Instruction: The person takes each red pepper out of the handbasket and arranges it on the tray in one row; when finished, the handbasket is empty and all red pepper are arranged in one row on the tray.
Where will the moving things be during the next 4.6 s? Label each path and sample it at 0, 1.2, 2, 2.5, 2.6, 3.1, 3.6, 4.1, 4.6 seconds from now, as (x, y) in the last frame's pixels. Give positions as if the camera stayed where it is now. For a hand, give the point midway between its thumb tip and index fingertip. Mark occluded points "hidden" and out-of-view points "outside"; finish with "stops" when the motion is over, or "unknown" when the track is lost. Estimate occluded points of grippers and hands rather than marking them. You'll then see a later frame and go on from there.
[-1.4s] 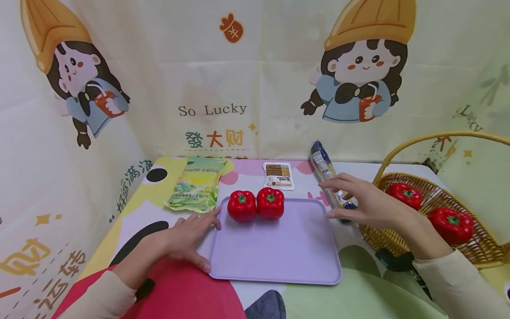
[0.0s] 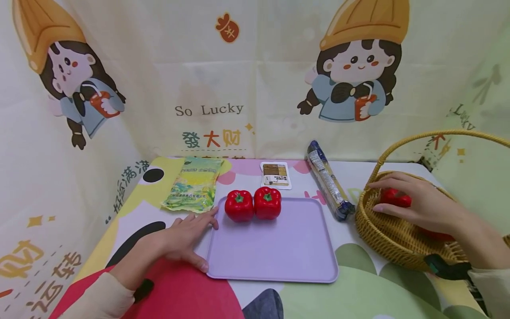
right hand: (376, 202) (390, 195) (396, 197) (396, 198) (396, 198) (392, 199) (393, 199) (393, 199) (390, 197)

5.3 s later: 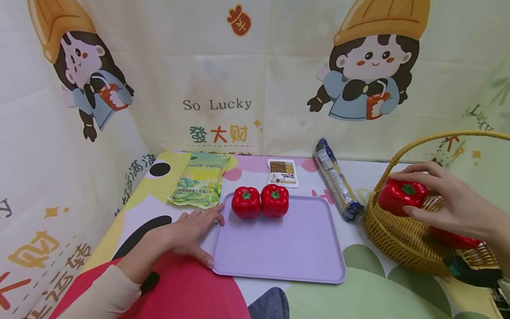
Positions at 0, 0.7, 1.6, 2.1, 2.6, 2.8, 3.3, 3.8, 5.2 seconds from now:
red bell pepper: (402, 197) (387, 200) (361, 202) (348, 202) (333, 204) (328, 206) (319, 208) (314, 208) (306, 205)
right hand: (403, 199) (388, 202) (365, 204) (349, 204) (332, 205) (328, 206) (317, 209) (313, 208) (308, 208)

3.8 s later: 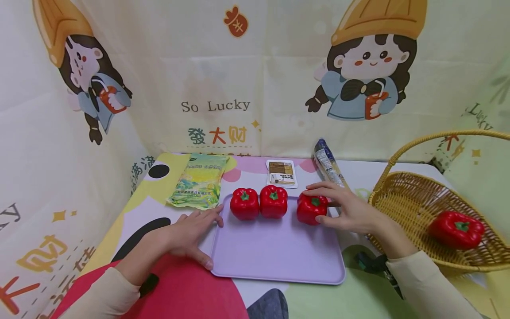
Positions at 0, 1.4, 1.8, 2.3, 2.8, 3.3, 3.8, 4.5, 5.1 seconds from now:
red bell pepper: (312, 208) (304, 205) (301, 204) stops
right hand: (312, 209) (306, 208) (305, 206) (303, 205) (304, 203) (313, 201) (323, 202) (347, 203) (372, 200)

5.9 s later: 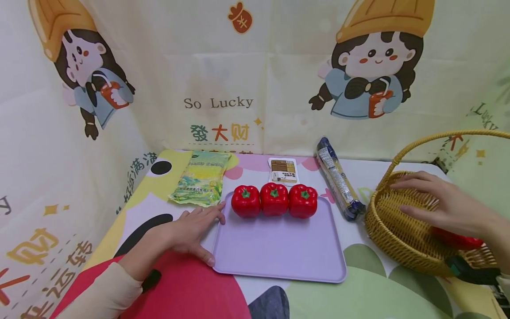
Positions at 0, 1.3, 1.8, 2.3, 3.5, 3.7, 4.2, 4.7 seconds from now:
red bell pepper: (457, 238) (457, 238) (457, 238) (457, 238) (437, 234) (435, 233) (432, 224) (417, 215)
right hand: (399, 202) (429, 202) (431, 200) (430, 212) (443, 229) (441, 227) (432, 220) (418, 213)

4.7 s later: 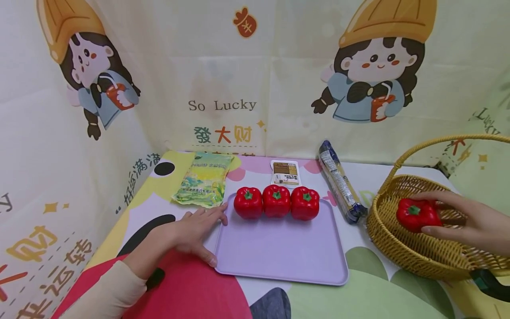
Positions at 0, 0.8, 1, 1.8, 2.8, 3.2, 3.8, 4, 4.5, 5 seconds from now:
red bell pepper: (418, 214) (406, 208) (402, 205) (379, 199) (351, 201) (343, 201) (338, 206) stops
right hand: (419, 215) (407, 212) (404, 211) (383, 204) (352, 205) (343, 203) (339, 207) stops

